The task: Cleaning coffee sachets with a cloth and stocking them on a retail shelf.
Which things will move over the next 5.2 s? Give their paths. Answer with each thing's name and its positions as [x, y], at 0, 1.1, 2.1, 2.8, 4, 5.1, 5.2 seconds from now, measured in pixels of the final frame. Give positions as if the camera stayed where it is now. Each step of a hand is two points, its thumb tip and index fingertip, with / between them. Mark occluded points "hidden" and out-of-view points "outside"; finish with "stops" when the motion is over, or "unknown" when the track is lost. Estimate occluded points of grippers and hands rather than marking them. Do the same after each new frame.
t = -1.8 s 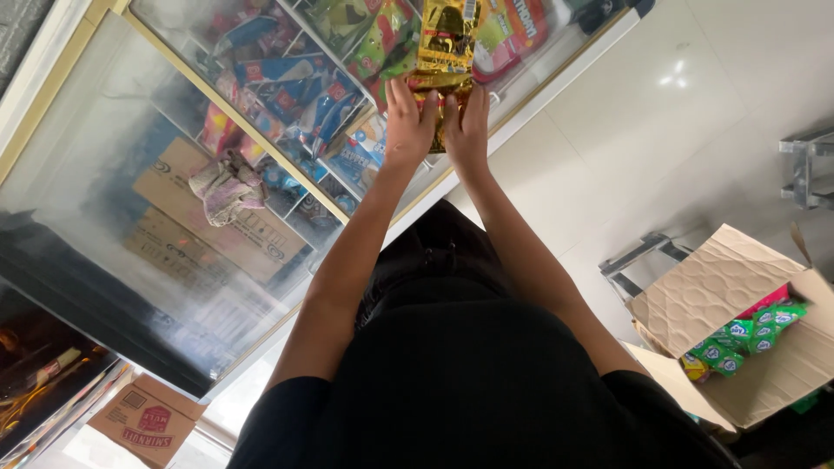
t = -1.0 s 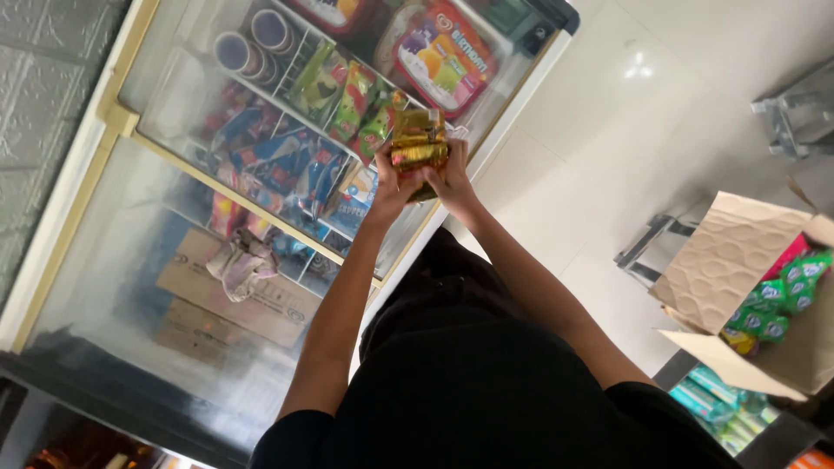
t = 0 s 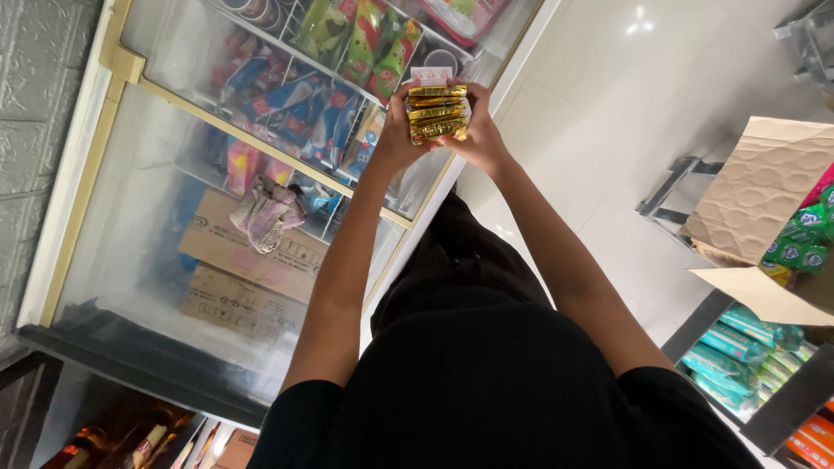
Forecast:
stack of gold sachets: [438, 112] [430, 112] outside outside outside outside outside
left hand: [441, 143]/[414, 84] [423, 134]/[406, 97] outside outside outside outside outside
right hand: [440, 139]/[460, 83] [445, 128]/[452, 83] outside outside outside outside outside

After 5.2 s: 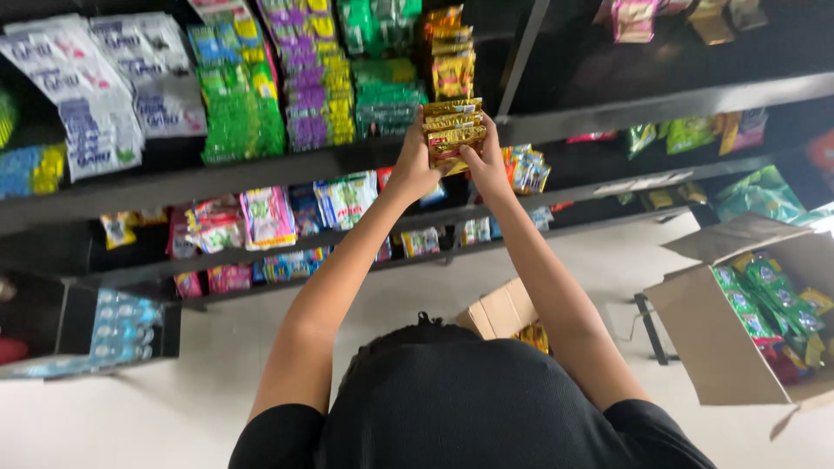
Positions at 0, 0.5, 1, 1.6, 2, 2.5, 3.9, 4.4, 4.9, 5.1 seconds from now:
stack of gold sachets: [453, 132] [449, 61] [453, 57] [452, 59] [461, 68] hidden hidden hidden hidden hidden
gold sachets with red stripe: hidden hidden hidden hidden hidden hidden [518, 330] [518, 330] [526, 328] [566, 346]
left hand: [457, 163]/[423, 104] [463, 84]/[430, 40] [467, 101]/[434, 65] [451, 111]/[434, 74] [456, 148]/[447, 114] [473, 292]/[487, 271] [479, 313]/[488, 308] [495, 323]/[492, 316] [503, 330]/[502, 323] [506, 312]/[505, 307]
right hand: [464, 147]/[480, 112] [462, 73]/[469, 45] [467, 81]/[476, 67] [451, 85]/[460, 63] [458, 137]/[460, 102] [538, 305]/[537, 277] [516, 361]/[520, 359] [529, 352]/[533, 345] [550, 334]/[549, 327] [573, 347]/[573, 347]

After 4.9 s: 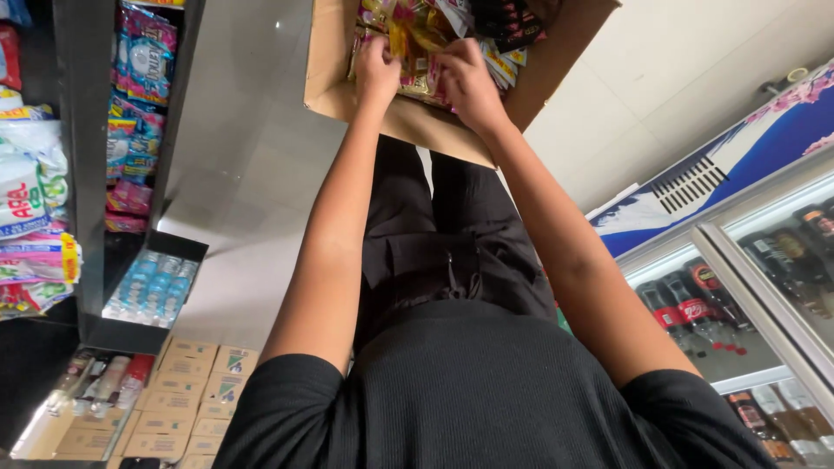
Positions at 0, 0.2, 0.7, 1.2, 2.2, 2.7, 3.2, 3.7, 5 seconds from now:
gold sachets with red stripe: [420, 33] [490, 41] [442, 62] [467, 82] [456, 104] [450, 104] [434, 107] [451, 121] [477, 103]
left hand: [393, 61]/[384, 46] [372, 49]/[364, 42] [410, 80]/[411, 45] [398, 2]/outside [362, 7]/outside [416, 8]/outside outside [511, 28]/[510, 14] unknown
right hand: [448, 75]/[441, 59] [496, 61]/[496, 61] [456, 73]/[469, 36] [476, 90]/[497, 65] [463, 112]/[485, 95] [461, 109]/[479, 86] [452, 111]/[462, 85] [460, 114]/[470, 87] [489, 110]/[504, 85]

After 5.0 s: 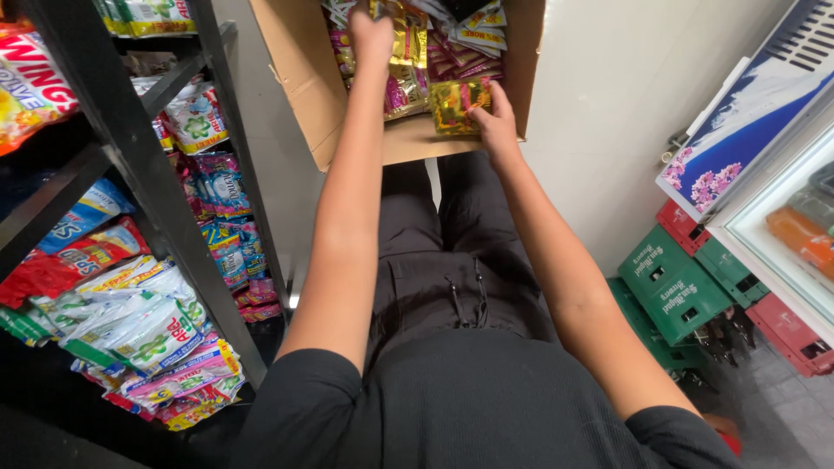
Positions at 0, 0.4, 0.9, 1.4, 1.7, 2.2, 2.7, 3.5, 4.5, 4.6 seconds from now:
gold sachets with red stripe: [460, 106] [497, 82] [526, 115] outside outside outside [463, 285] [348, 173] outside hidden
bunch of gold sachets: hidden [350, 74] [382, 161] [725, 205] outside [794, 213] [458, 305] [352, 325] outside outside
pink and white sachet: hidden [337, 17] [367, 108] [777, 155] outside [817, 149] [401, 279] [339, 285] hidden hidden
right hand: [469, 108]/[473, 78] [506, 90]/[515, 62] [548, 122]/[538, 97] outside outside outside [498, 290]/[473, 257] [353, 173]/[336, 155] unknown

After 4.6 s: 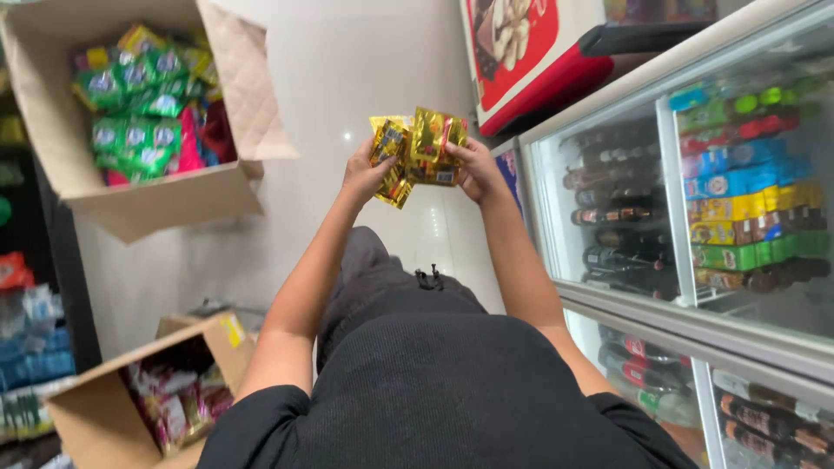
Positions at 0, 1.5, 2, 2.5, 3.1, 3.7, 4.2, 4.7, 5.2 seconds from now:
gold sachets with red stripe: [437, 146] outside outside outside outside outside outside outside outside
bunch of gold sachets: [392, 162] outside outside outside outside outside outside outside outside
left hand: [394, 158]/[384, 134] outside outside outside outside outside outside outside outside
right hand: [447, 143]/[441, 137] outside outside outside outside outside outside outside outside

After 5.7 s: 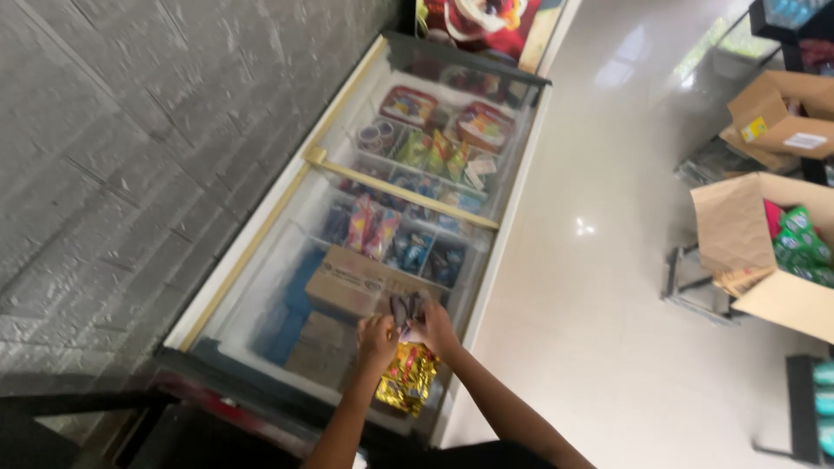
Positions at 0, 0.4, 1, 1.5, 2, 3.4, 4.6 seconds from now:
pinkish-grey cloth: [409, 317] [435, 322] [468, 378] outside outside hidden hidden
left hand: [397, 327]/[391, 318] [416, 371]/[395, 348] [427, 380]/[418, 358] outside outside unknown
right hand: [409, 327]/[415, 323] [448, 322]/[451, 305] [485, 365]/[478, 350] outside outside unknown

